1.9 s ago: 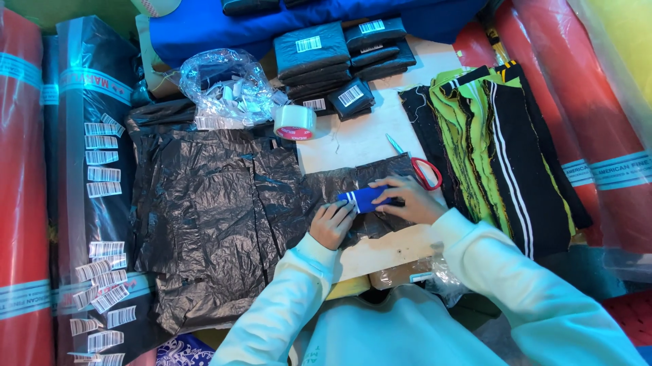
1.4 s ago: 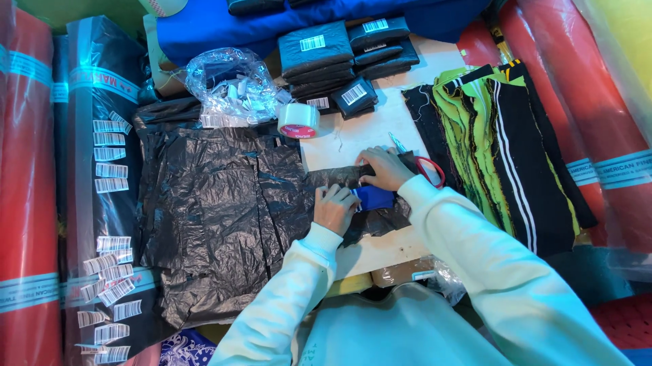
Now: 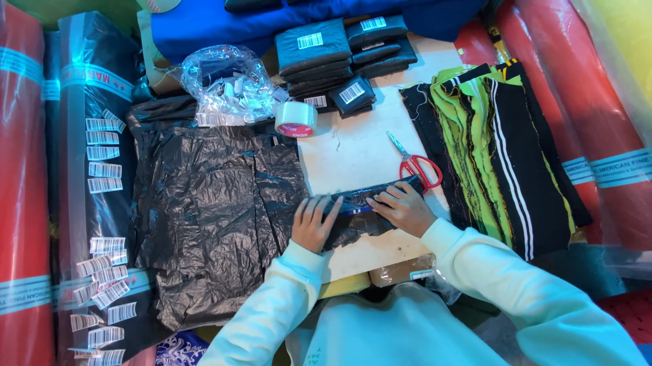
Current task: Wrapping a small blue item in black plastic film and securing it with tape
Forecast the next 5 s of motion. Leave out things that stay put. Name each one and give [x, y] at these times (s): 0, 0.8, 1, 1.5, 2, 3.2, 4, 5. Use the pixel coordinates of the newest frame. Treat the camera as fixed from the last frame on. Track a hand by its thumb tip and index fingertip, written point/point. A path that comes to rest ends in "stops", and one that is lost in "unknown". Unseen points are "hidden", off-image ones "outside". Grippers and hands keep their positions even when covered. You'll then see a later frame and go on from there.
blue cloth with white stripes: [361, 205] [365, 203] [365, 205] [360, 202] [375, 213] [360, 202] [361, 202] [365, 199]
small black plastic sheet: [362, 210] [365, 207] [365, 208] [369, 211] [370, 190] [367, 204] [362, 208] [363, 202]
left hand: [330, 210]/[341, 198] [357, 211]/[360, 200] [359, 212]/[362, 203] [341, 185]/[338, 179] [340, 174]/[340, 171] [349, 221]/[320, 181] [329, 200]/[327, 194] [356, 214]/[356, 214]
right hand: [371, 209]/[373, 205] [371, 207]/[374, 204] [370, 210]/[372, 205] [361, 197]/[365, 196] [375, 215]/[378, 202] [356, 201]/[355, 191] [356, 201]/[357, 189] [380, 208]/[381, 210]

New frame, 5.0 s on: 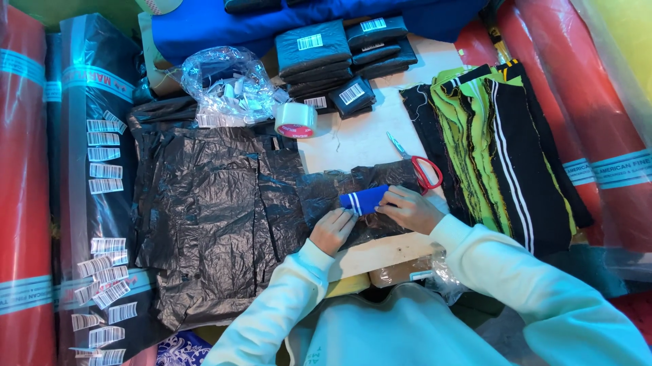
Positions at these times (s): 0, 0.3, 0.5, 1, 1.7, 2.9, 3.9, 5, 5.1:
blue cloth with white stripes: [364, 200] [363, 202] [363, 202] [364, 194] [362, 194] [362, 194] [356, 187] hidden hidden
small black plastic sheet: [362, 203] [362, 204] [362, 204] [363, 189] [358, 191] [363, 197] [359, 197] stops
left hand: [355, 216]/[355, 215] [365, 253]/[358, 229] [367, 232]/[357, 232] [352, 200]/[348, 196] [360, 227]/[359, 221] [372, 220]/[356, 190] [372, 225]/[356, 191] [369, 225]/[346, 178] [370, 227]/[345, 176]
right hand: [379, 209]/[380, 212] [378, 208]/[377, 207] [379, 209]/[377, 209] [377, 207]/[382, 203] [375, 203]/[377, 197] [368, 212]/[371, 200] [362, 200]/[364, 201] [362, 213]/[354, 195] [362, 216]/[353, 196]

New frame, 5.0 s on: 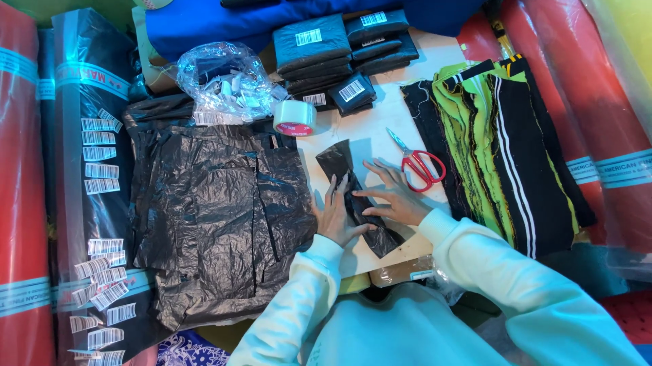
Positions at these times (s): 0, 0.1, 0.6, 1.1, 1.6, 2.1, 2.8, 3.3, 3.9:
left hand: [370, 225]/[346, 177] [370, 226]/[345, 174] [373, 229]/[343, 166] [381, 236]/[360, 192] [366, 224]/[329, 189] [361, 219]/[346, 193] [363, 224]/[337, 189] [367, 224]/[339, 181] [367, 223]/[355, 182]
right hand: [362, 212]/[354, 194] [362, 215]/[353, 195] [360, 223]/[348, 192] [360, 222]/[348, 192] [360, 217]/[342, 182] [367, 206]/[359, 192] [363, 212]/[353, 190] [364, 217]/[357, 177] [366, 198]/[370, 197]

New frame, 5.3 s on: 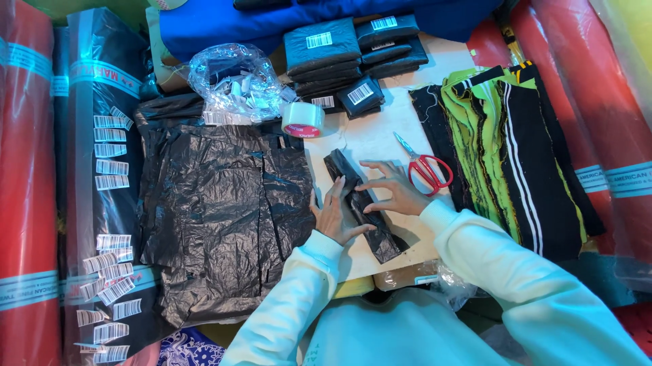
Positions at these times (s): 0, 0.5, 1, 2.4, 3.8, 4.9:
roll of clear tape: [303, 120] [303, 120] [303, 120] [303, 120] [300, 119] [355, 201]
left hand: [373, 225]/[342, 178] [372, 228]/[343, 182] [377, 230]/[346, 181] [375, 231]/[349, 185] [306, 140]/[289, 100] [369, 220]/[355, 202]
right hand: [363, 212]/[358, 191] [360, 219]/[352, 187] [358, 218]/[352, 187] [378, 227]/[385, 235] [425, 203]/[427, 202] [377, 200]/[381, 200]

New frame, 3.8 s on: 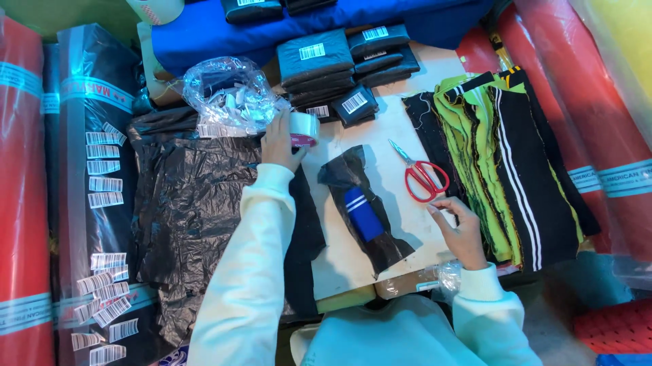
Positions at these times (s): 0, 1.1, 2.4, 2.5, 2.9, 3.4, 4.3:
roll of clear tape: [300, 129] [361, 212] [359, 236] [359, 235] [357, 247] [341, 249] [316, 226]
left hand: [306, 150]/[288, 111] [375, 230]/[360, 212] [373, 257]/[359, 239] [373, 256]/[359, 240] [368, 269]/[346, 249] [343, 271]/[320, 253] [329, 228]/[322, 202]
right hand: [429, 209]/[431, 209] [383, 210]/[387, 209] [413, 211]/[410, 208] [410, 211]/[408, 206] [418, 212]/[420, 206] [432, 194]/[429, 188] [373, 222]/[375, 201]

